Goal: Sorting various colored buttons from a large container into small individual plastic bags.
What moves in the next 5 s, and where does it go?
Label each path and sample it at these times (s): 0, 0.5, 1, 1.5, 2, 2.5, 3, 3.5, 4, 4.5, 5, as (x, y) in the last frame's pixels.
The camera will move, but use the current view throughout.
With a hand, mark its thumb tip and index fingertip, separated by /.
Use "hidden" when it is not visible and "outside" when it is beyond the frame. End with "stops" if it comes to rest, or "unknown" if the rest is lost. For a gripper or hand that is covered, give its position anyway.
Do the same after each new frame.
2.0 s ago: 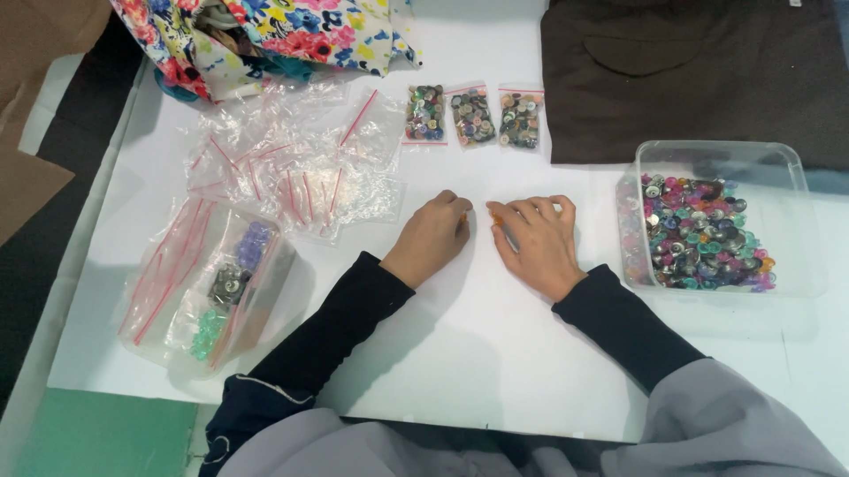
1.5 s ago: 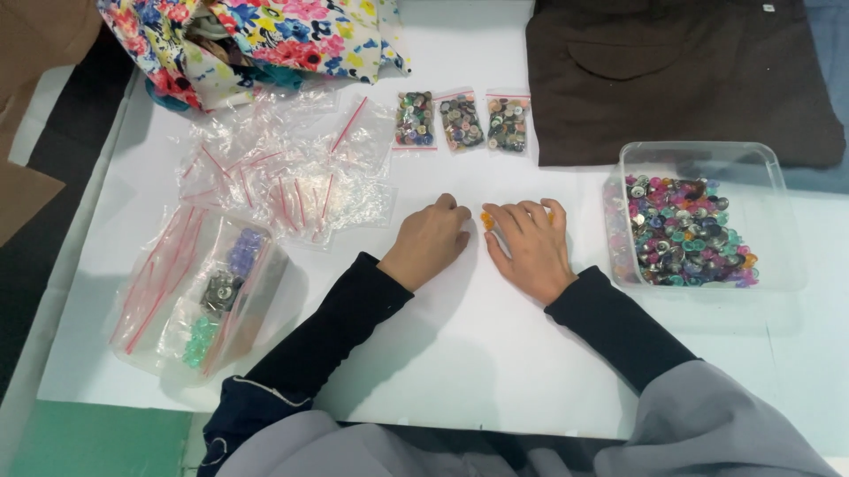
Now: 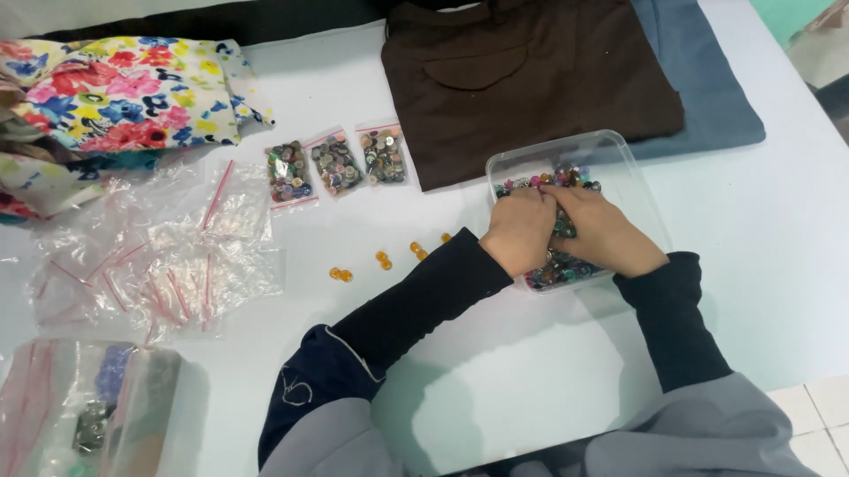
pair of orange buttons: hidden hidden (580, 210) (597, 195) (602, 205) (570, 201) (592, 188) (430, 245) (303, 291) (288, 287) hidden
left hand: (535, 252)/(541, 209) (550, 207)/(557, 192) (560, 205)/(566, 183) (578, 218)/(582, 163) (576, 218)/(586, 206) (569, 206)/(561, 191) (549, 192)/(545, 175) (350, 246)/(339, 241) (304, 298)/(298, 281) (296, 296)/(280, 277) (259, 294)/(241, 282)
right hand: (541, 245)/(541, 191) (565, 216)/(557, 186) (599, 197)/(572, 177) (592, 199)/(580, 169) (602, 199)/(570, 181) (576, 216)/(565, 172) (580, 190)/(582, 176) (438, 310)/(431, 307) (324, 292)/(315, 285) (309, 284)/(294, 268) (259, 284)/(260, 262)

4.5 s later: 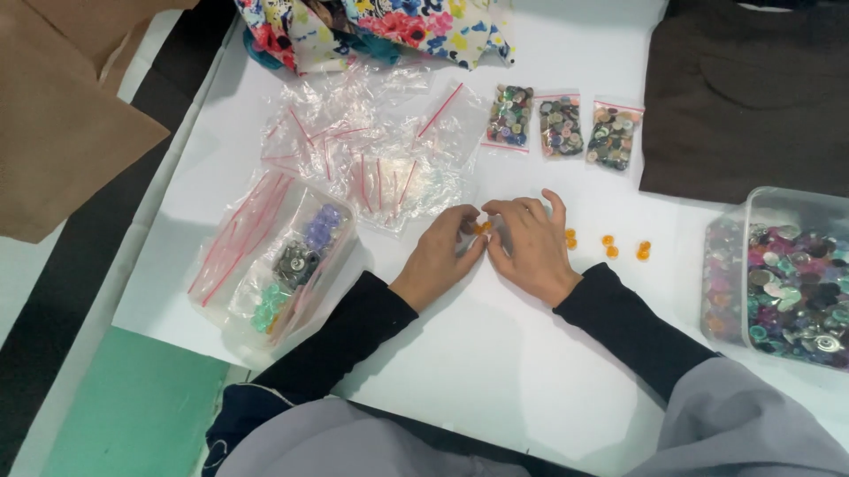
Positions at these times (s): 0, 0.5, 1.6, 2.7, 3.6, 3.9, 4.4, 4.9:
small clear zip bag: hidden (430, 208) (433, 191) (473, 231) (466, 228) (467, 229) (438, 207) (446, 203)
left hand: (485, 239)/(476, 214) (456, 222)/(447, 203) (404, 183)/(424, 163) (468, 178)/(494, 197) (475, 182)/(512, 204) (476, 187)/(511, 206) (395, 146)/(441, 141) (413, 150)/(461, 150)
right hand: (493, 232)/(486, 211) (451, 212)/(453, 191) (479, 232)/(466, 221) (500, 201)/(494, 193) (489, 214)/(495, 209) (493, 216)/(493, 216) (487, 217)/(479, 202) (498, 270)/(481, 254)

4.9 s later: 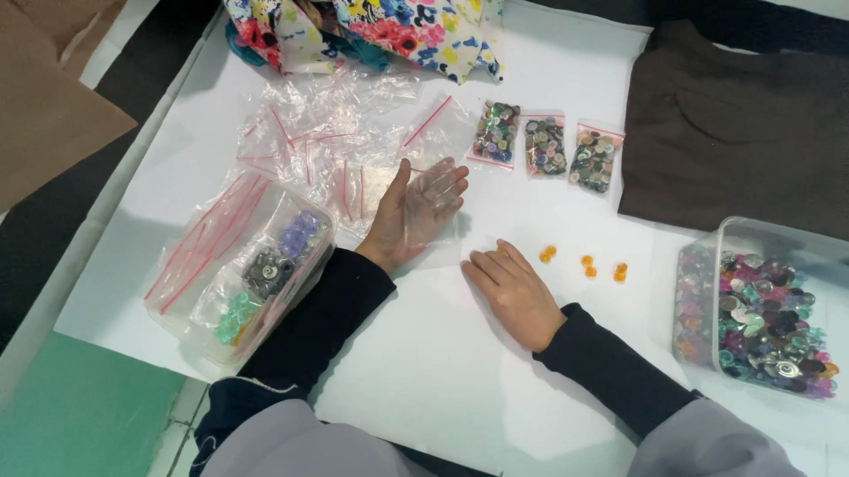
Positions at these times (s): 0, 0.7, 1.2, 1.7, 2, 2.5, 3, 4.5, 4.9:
small clear zip bag: (432, 212) (475, 252) (455, 224) (485, 240) (494, 241) (481, 231) (502, 236) (505, 248) (506, 244)
pair of orange buttons: (476, 245) (493, 245) (461, 216) (485, 246) hidden hidden hidden hidden hidden
pair of orange buttons: (547, 253) (547, 253) (547, 253) (547, 253) (546, 246) (544, 235) (543, 224) hidden hidden
pair of orange buttons: (589, 266) (589, 266) (589, 266) (589, 266) (589, 266) (589, 266) (589, 266) (537, 231) hidden
left hand: (402, 157)/(450, 160) (491, 228)/(519, 247) (432, 170)/(477, 176) (491, 216)/(518, 216) (500, 222)/(527, 227) (463, 171)/(502, 182) (500, 207)/(535, 221) (512, 214)/(543, 233) (505, 205)/(542, 226)
right hand: (481, 282)/(465, 266) (507, 247)/(502, 236) (494, 278)/(481, 264) (546, 231)/(540, 210) (538, 238)/(510, 218) (545, 263)/(531, 252) (539, 235)/(530, 211) (547, 246)/(532, 227) (604, 273)/(614, 238)

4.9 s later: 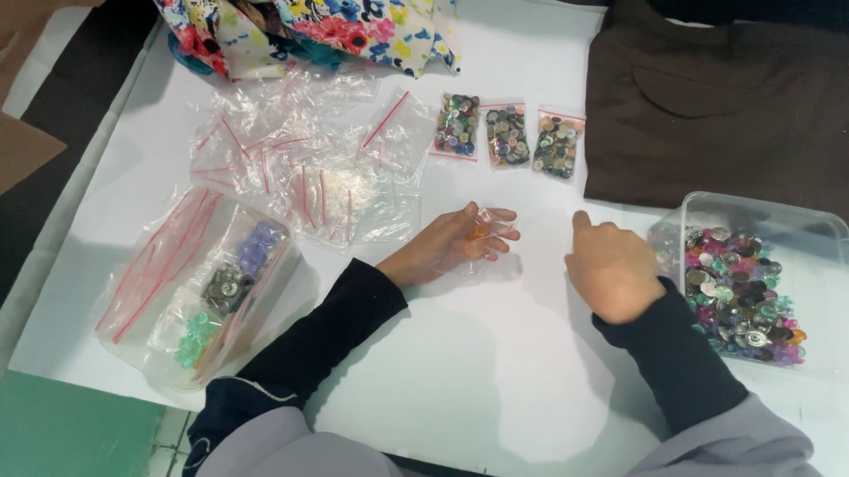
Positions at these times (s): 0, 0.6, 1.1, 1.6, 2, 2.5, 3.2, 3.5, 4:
small clear zip bag: (478, 240) (477, 241) (475, 241) (478, 240) (481, 240) (478, 220) (506, 204) (502, 199) (508, 204)
pair of orange buttons: hidden hidden (518, 228) (519, 207) (504, 218) hidden hidden hidden hidden
left hand: (471, 200)/(513, 218) (473, 199)/(513, 217) (475, 194)/(512, 216) (476, 197)/(515, 218) (483, 203)/(515, 224) (447, 185)/(506, 190) (494, 216)/(498, 207) (496, 208)/(499, 202) (497, 228)/(497, 213)
right hand: (579, 260)/(586, 224) (570, 261)/(565, 258) (551, 246)/(538, 229) (524, 217)/(520, 200) (511, 229)/(503, 214) (501, 218)/(522, 177) (511, 203)/(508, 193) (502, 209)/(505, 199) (495, 220)/(493, 205)

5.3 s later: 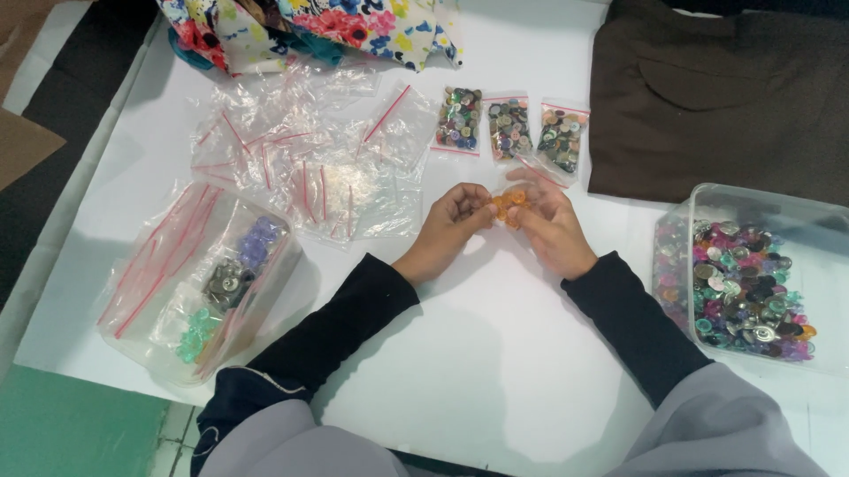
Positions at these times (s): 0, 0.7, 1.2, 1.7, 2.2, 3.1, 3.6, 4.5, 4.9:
small clear zip bag: (523, 196) (519, 194) (512, 193) (512, 196) (505, 199) (510, 188) (514, 193) (496, 187) (494, 193)
left hand: (495, 208)/(492, 197) (506, 219)/(505, 202) (510, 223)/(504, 201) (504, 219)/(503, 203) (497, 223)/(498, 208) (498, 199)/(498, 189) (508, 206)/(502, 202) (507, 219)/(497, 198) (505, 222)/(498, 202)
right hand: (506, 214)/(508, 178) (507, 203)/(507, 177) (504, 211)/(510, 175) (507, 211)/(519, 168) (501, 219)/(512, 180) (526, 184)/(519, 193) (510, 201)/(511, 197) (511, 201)/(513, 193) (509, 200)/(506, 201)

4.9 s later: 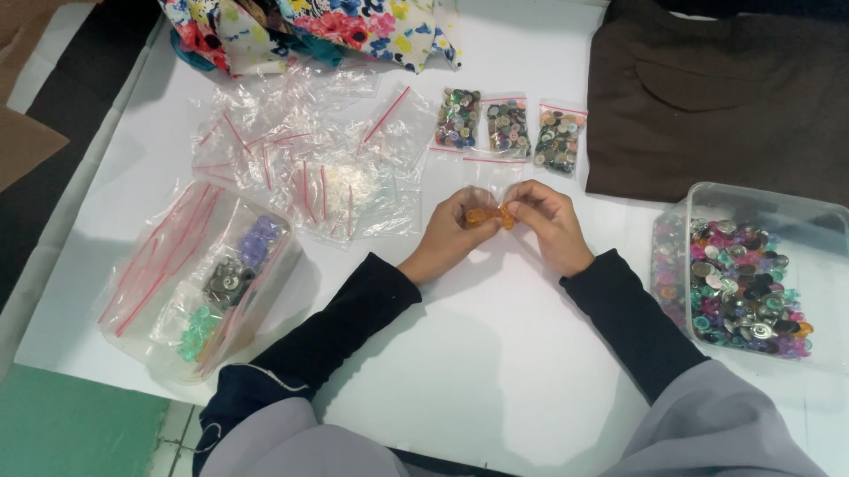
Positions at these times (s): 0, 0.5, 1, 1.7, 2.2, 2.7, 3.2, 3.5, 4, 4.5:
small clear zip bag: (492, 193) (502, 188) (500, 189) (508, 192) (506, 196) (497, 218) (490, 223) stops
left hand: (504, 222)/(497, 203) (494, 202)/(494, 198) (494, 203)/(492, 202) (502, 206)/(501, 201) (494, 204)/(493, 197) (489, 207)/(492, 200) (481, 190)/(485, 197) (477, 190)/(476, 196) (473, 188)/(473, 197) (482, 189)/(486, 196)
right hand: (508, 200)/(505, 202) (518, 193)/(515, 192) (506, 202)/(507, 201) (518, 201)/(518, 197) (512, 205)/(513, 194) (507, 202)/(502, 208) (511, 194)/(504, 209) (510, 195)/(503, 213) (524, 187)/(509, 205) (510, 197)/(502, 205)

